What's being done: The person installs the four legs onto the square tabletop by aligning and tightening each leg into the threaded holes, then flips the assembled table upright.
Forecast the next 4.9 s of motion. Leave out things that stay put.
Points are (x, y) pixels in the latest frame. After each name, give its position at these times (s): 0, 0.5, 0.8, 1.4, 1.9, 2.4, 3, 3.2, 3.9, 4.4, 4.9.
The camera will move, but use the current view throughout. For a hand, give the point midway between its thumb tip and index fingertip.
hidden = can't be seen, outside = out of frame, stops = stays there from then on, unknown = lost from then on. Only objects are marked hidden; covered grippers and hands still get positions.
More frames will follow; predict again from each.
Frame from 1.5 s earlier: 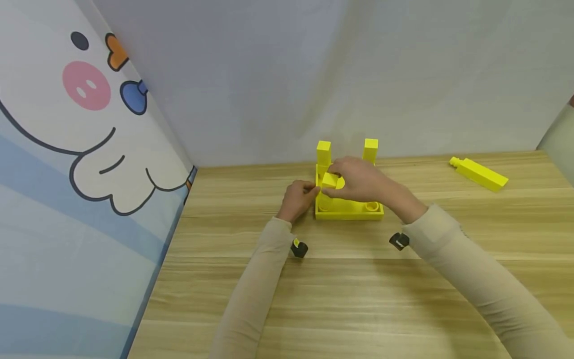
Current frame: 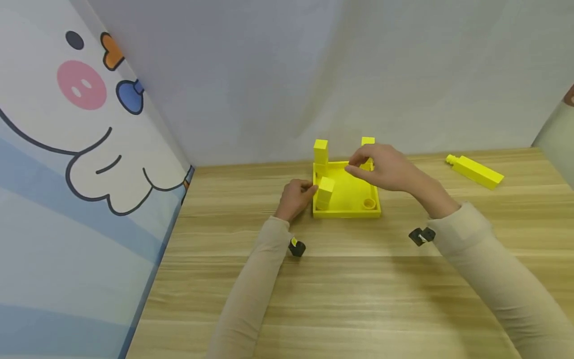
left hand: (311, 185) (311, 184) (311, 185) (312, 185) (310, 184) (308, 180) (314, 173) (318, 177) (324, 186) (320, 182) (321, 182)
right hand: (342, 171) (362, 175) (364, 179) stops

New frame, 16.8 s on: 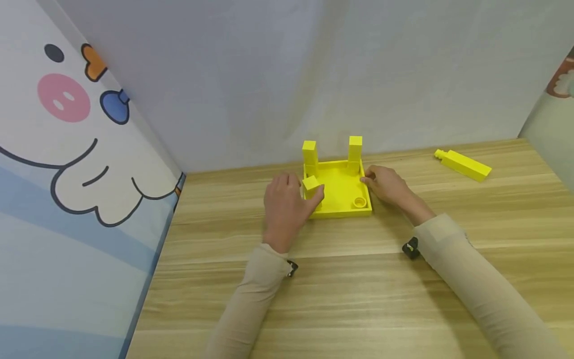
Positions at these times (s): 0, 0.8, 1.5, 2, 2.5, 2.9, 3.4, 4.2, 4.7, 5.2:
left hand: (306, 190) (305, 188) (308, 187) (308, 186) (307, 190) (307, 189) (307, 189) (307, 189) (307, 188) (298, 181)

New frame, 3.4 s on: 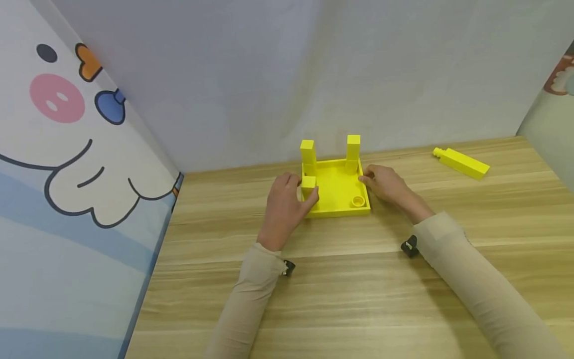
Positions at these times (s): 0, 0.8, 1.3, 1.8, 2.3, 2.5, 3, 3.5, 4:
left hand: (305, 189) (305, 189) (305, 188) (295, 181) (292, 184) (295, 186) (300, 190) stops
right hand: (354, 178) (354, 178) (354, 178) (353, 178) (354, 178) (354, 178) (354, 178) (370, 171) (418, 159)

